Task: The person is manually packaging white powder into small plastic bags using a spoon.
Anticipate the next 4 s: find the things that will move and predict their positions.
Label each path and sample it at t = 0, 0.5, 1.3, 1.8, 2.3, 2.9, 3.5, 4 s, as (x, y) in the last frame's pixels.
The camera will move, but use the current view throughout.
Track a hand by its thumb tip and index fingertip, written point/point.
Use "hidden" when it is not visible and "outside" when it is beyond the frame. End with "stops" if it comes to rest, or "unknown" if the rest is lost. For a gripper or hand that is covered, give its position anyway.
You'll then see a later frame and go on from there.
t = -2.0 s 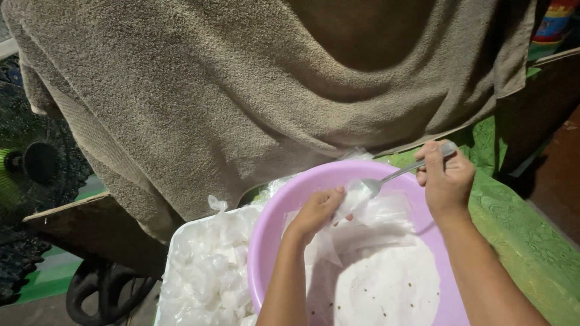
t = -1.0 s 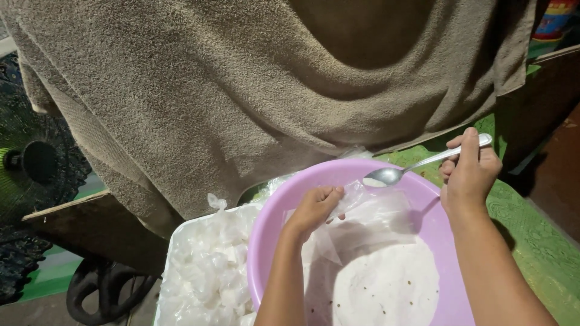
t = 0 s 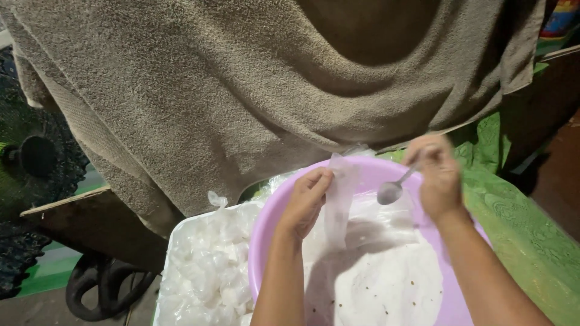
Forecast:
metal spoon: (405, 177) (403, 170) (417, 212) (405, 208) (370, 193) (387, 187) (405, 167) (424, 202)
small clear plastic bag: (338, 201) (360, 197) (343, 178) (350, 207) (349, 188) (360, 191) hidden hidden
left hand: (331, 170)/(338, 176) (341, 203)/(342, 171) (315, 188)/(309, 184) (351, 199)/(351, 193) (355, 184)/(357, 182) (359, 192)/(360, 177) (215, 248)/(209, 246) (346, 209)/(347, 213)
right hand: (430, 144)/(413, 158) (381, 165)/(381, 166) (388, 169)/(388, 173) (361, 182)/(360, 184) (352, 199)/(359, 193) (363, 188)/(367, 185) (386, 162)/(385, 160) (401, 152)/(397, 148)

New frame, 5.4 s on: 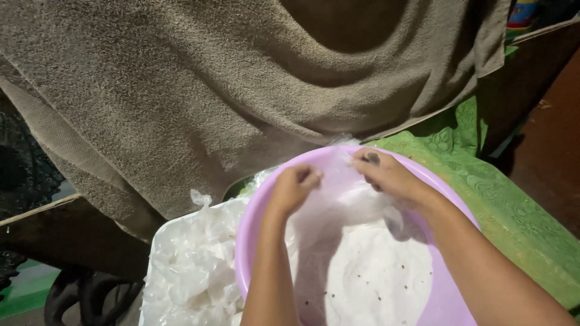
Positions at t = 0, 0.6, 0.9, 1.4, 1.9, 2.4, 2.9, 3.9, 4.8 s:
metal spoon: (386, 199) (350, 216) (350, 217) (397, 150) (368, 156) (403, 137) (375, 180) (386, 194) (373, 170)
small clear plastic bag: (328, 181) (313, 193) (303, 200) (310, 199) (315, 200) (310, 176) (331, 177) (339, 183) (355, 179)
left hand: (321, 177)/(320, 179) (304, 160)/(309, 158) (311, 165)/(308, 163) (312, 176)/(307, 195) (319, 172)/(321, 186) (296, 150)/(305, 153) (355, 175)/(347, 159) (329, 193)/(339, 176) (358, 179)/(356, 190)
right hand: (354, 162)/(348, 165) (340, 195)/(351, 215) (349, 176)/(357, 195) (438, 122)/(414, 134) (394, 128)/(377, 143) (449, 111)/(423, 125) (345, 163)/(348, 160) (351, 177)/(345, 170) (354, 174)/(360, 172)

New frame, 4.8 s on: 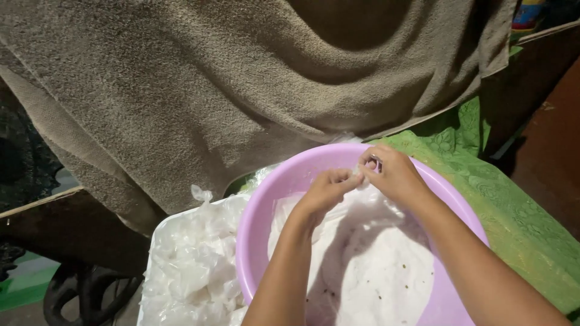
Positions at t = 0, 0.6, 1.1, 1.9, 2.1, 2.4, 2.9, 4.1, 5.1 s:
metal spoon: (377, 167) (393, 152) (417, 188) (405, 196) (408, 204) (401, 199) (351, 194) (346, 216) (387, 151)
small clear plastic bag: hidden hidden hidden (335, 193) (312, 184) (306, 190) (300, 183) (299, 203) (301, 211)
left hand: (362, 176)/(359, 186) (201, 218)/(186, 240) (215, 230)/(193, 225) (346, 175)/(341, 171) (307, 158)/(309, 162) (288, 155)/(297, 157) (306, 158)/(304, 158) (306, 161)/(310, 174) (318, 177)/(316, 196)
right hand: (358, 170)/(363, 168) (376, 144)/(373, 146) (397, 139)/(394, 140) (385, 147)/(378, 154) (386, 152)/(383, 158) (389, 162)/(386, 166) (362, 205)/(357, 198) (347, 176)/(349, 186) (410, 129)/(401, 132)

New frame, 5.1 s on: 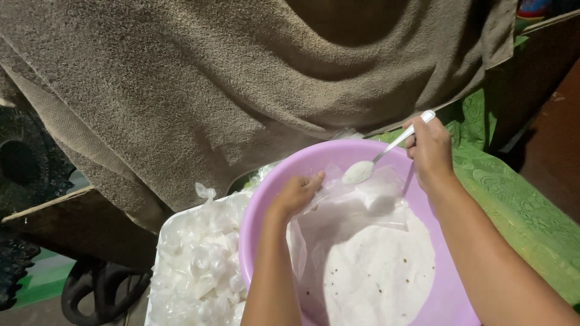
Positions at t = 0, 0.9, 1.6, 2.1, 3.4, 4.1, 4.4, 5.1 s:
metal spoon: (391, 147) (376, 144) (373, 175) (385, 173) (369, 162) (377, 159) (398, 171) (390, 185)
small clear plastic bag: (306, 208) (318, 221) (319, 183) (337, 180) (334, 169) (322, 175) hidden hidden
left hand: (322, 174)/(321, 193) (354, 189)/(351, 192) (311, 147)/(316, 143) (358, 182)/(353, 162) (331, 172)/(330, 157) (333, 167)/(331, 173) (210, 193)/(196, 201) (353, 190)/(350, 187)
right hand: (415, 124)/(406, 127) (408, 116)/(396, 124) (369, 142)/(368, 149) (354, 148)/(356, 142) (339, 175)/(349, 155) (353, 166)/(357, 151) (367, 136)/(369, 132) (377, 150)/(369, 152)

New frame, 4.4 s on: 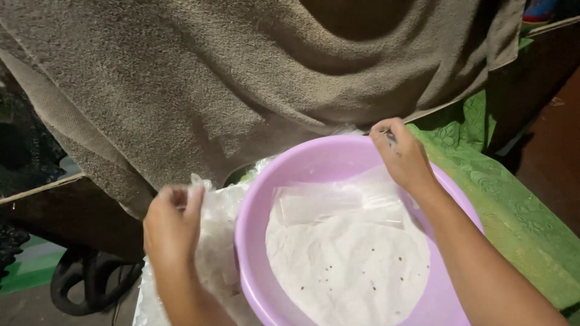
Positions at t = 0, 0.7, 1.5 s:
metal spoon: (401, 172) (391, 185) (370, 190)
small clear plastic bag: hidden (358, 187) (316, 178)
left hand: (207, 187)/(192, 195) (353, 189)/(350, 186) (316, 156)/(317, 162)
right hand: (372, 134)/(373, 131) (380, 149)/(371, 151) (364, 153)/(378, 177)

